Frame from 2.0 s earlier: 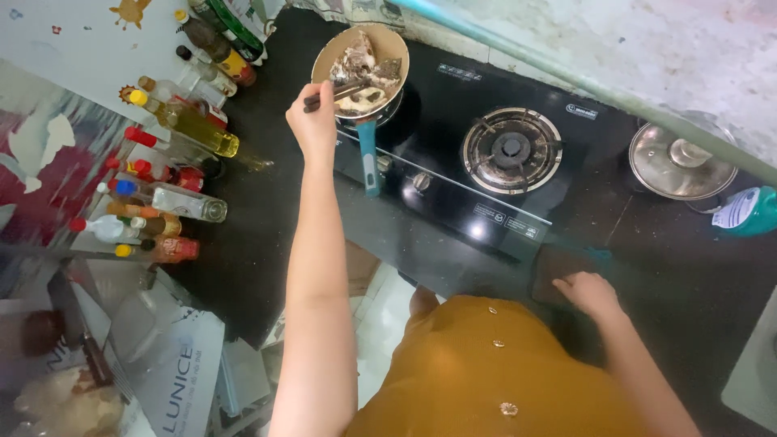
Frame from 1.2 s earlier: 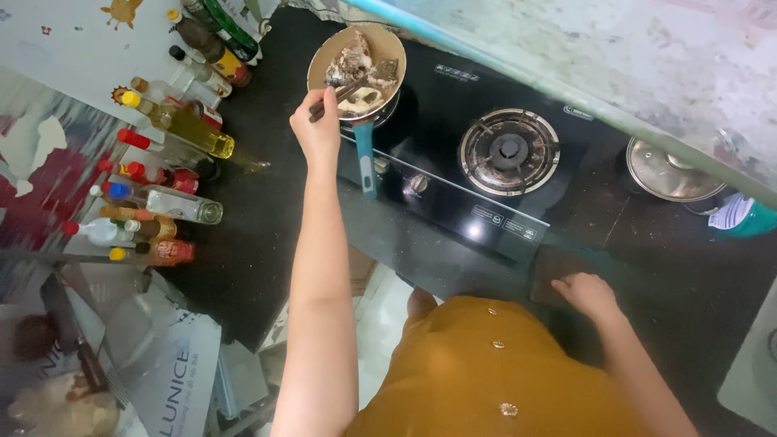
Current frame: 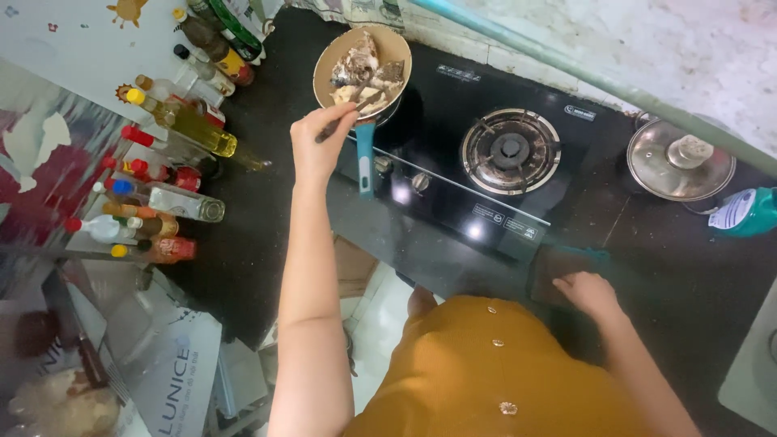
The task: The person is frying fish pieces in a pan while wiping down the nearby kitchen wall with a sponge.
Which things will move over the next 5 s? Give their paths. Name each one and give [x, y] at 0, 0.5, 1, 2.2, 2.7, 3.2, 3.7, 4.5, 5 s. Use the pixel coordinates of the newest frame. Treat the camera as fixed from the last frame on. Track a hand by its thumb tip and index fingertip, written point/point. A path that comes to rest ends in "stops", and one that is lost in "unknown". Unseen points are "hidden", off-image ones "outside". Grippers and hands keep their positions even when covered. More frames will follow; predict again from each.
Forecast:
long brown wooden chopsticks: [345, 117] [369, 117] [377, 115] [325, 115] [339, 117] [322, 116] [339, 112] [353, 110] [358, 119]
left hand: [353, 112]/[347, 103] [380, 124]/[377, 114] [388, 117]/[386, 110] [282, 126]/[301, 126] [291, 133]/[310, 132] [289, 114]/[304, 119] [325, 112]/[332, 111] [344, 117]/[347, 113] [349, 140]/[352, 135]

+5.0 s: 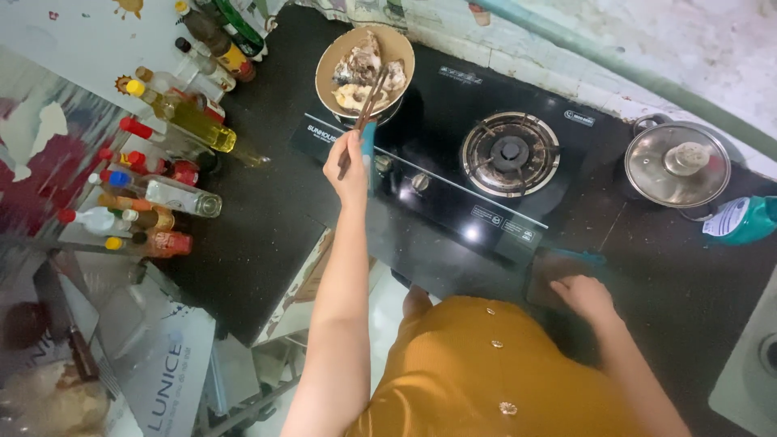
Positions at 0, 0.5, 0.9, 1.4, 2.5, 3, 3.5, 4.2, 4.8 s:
long brown wooden chopsticks: [363, 117] [337, 154] [319, 196] [301, 191] [291, 173] [280, 177] [280, 184] [289, 190] [285, 201]
left hand: [354, 137]/[356, 133] [317, 186]/[325, 178] [295, 238]/[303, 228] [270, 229]/[282, 223] [253, 199]/[267, 195] [246, 208]/[258, 203] [245, 214]/[260, 209] [254, 222]/[266, 217] [251, 232]/[263, 226]
right hand: [552, 285]/[558, 285] [547, 293]/[565, 296] [548, 288]/[567, 292] [545, 293]/[561, 294] [569, 300]/[592, 299] [574, 291]/[589, 289] [555, 295]/[578, 294] [418, 221]/[421, 205] [378, 167]/[380, 160]

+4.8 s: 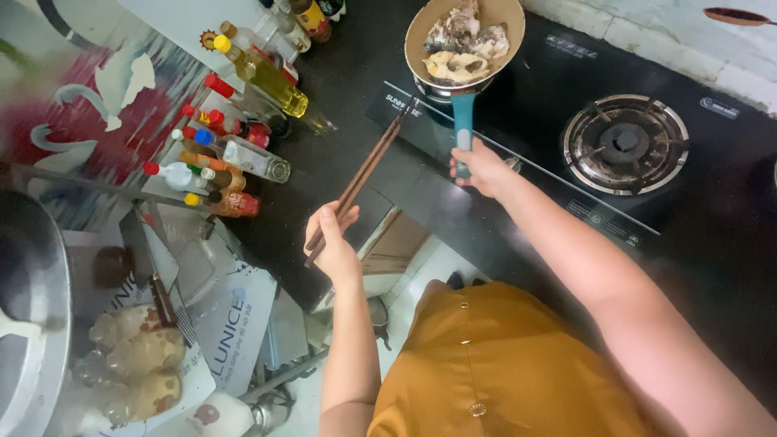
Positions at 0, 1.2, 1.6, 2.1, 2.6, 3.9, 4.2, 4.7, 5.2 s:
long brown wooden chopsticks: [361, 180] [376, 118] [377, 105] [377, 102] [389, 92] [365, 108] [362, 110] [371, 103] [384, 89]
frying pan with teal handle: [464, 39] [451, 44] [448, 46] [449, 42] [444, 48] stops
large fish head piece: [454, 29] [454, 29] [454, 29] [433, 36] [434, 34] [433, 37] [430, 36] [435, 34] [435, 30]
left hand: [325, 210]/[334, 205] [358, 129]/[362, 126] [360, 104]/[363, 105] [360, 104]/[367, 109] [378, 90]/[384, 93] [334, 113]/[342, 114] [330, 117]/[337, 118] [343, 112]/[351, 112] [371, 85]/[379, 85]
right hand: [453, 150]/[454, 143] [490, 149]/[507, 116] stops

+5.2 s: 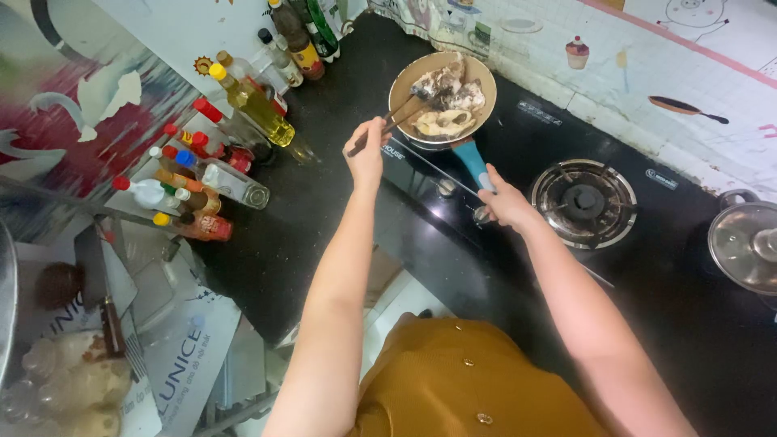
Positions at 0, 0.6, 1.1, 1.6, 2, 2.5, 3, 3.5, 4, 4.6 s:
long brown wooden chopsticks: [386, 125] [395, 125] [379, 117] [401, 115] [399, 125] [418, 112] [434, 118] [395, 106] [367, 120] [363, 117]
left hand: [374, 120]/[381, 120] [408, 129]/[407, 123] [361, 111]/[371, 112] [402, 119]/[402, 115] [400, 144]/[400, 138] [417, 110]/[416, 105] [444, 139]/[440, 140] [378, 109]/[384, 106] [333, 122]/[343, 127] [329, 120]/[336, 122]

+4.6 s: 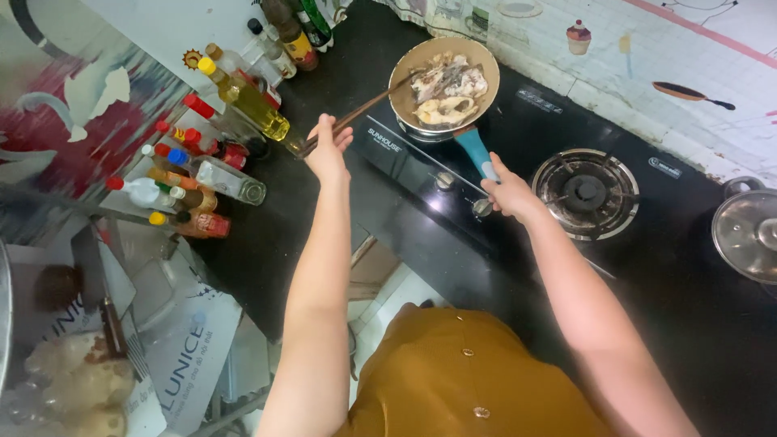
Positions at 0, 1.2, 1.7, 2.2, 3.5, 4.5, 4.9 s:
long brown wooden chopsticks: [358, 113] [422, 101] [411, 87] [409, 74] [435, 107] [370, 129] [398, 141]
large fish head piece: [438, 76] [439, 77] [439, 77] [437, 78] [415, 72] [427, 83] [425, 84]
left hand: [323, 117]/[331, 119] [431, 102]/[426, 95] [417, 83]/[414, 79] [419, 63]/[415, 62] [454, 146]/[452, 147] [365, 137]/[364, 129] [411, 149]/[404, 146]

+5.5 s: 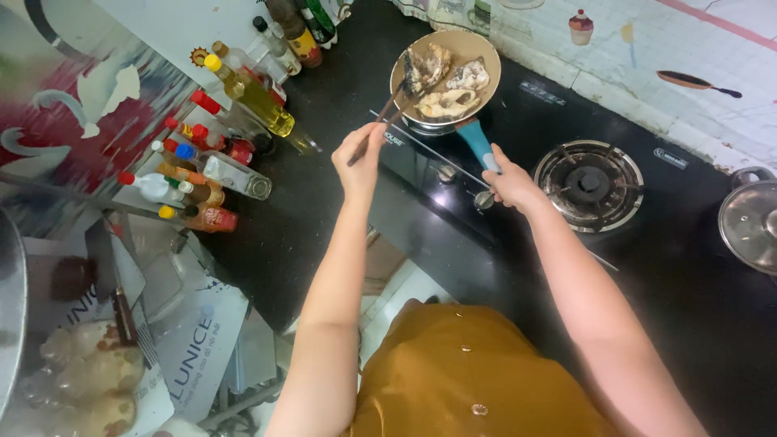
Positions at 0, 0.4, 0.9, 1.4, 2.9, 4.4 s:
long brown wooden chopsticks: [379, 124] [380, 126] [368, 141] [358, 156] [322, 171] [273, 224]
left hand: [381, 129]/[379, 125] [377, 135]/[378, 130] [359, 153]/[360, 147] [340, 178]/[345, 172] [268, 210]/[284, 204] [220, 295]/[235, 286]
right hand: [486, 175]/[496, 143] [484, 175]/[494, 143] [484, 170]/[515, 145] [508, 194]/[520, 180] [520, 324]/[543, 309] [517, 332]/[547, 304]

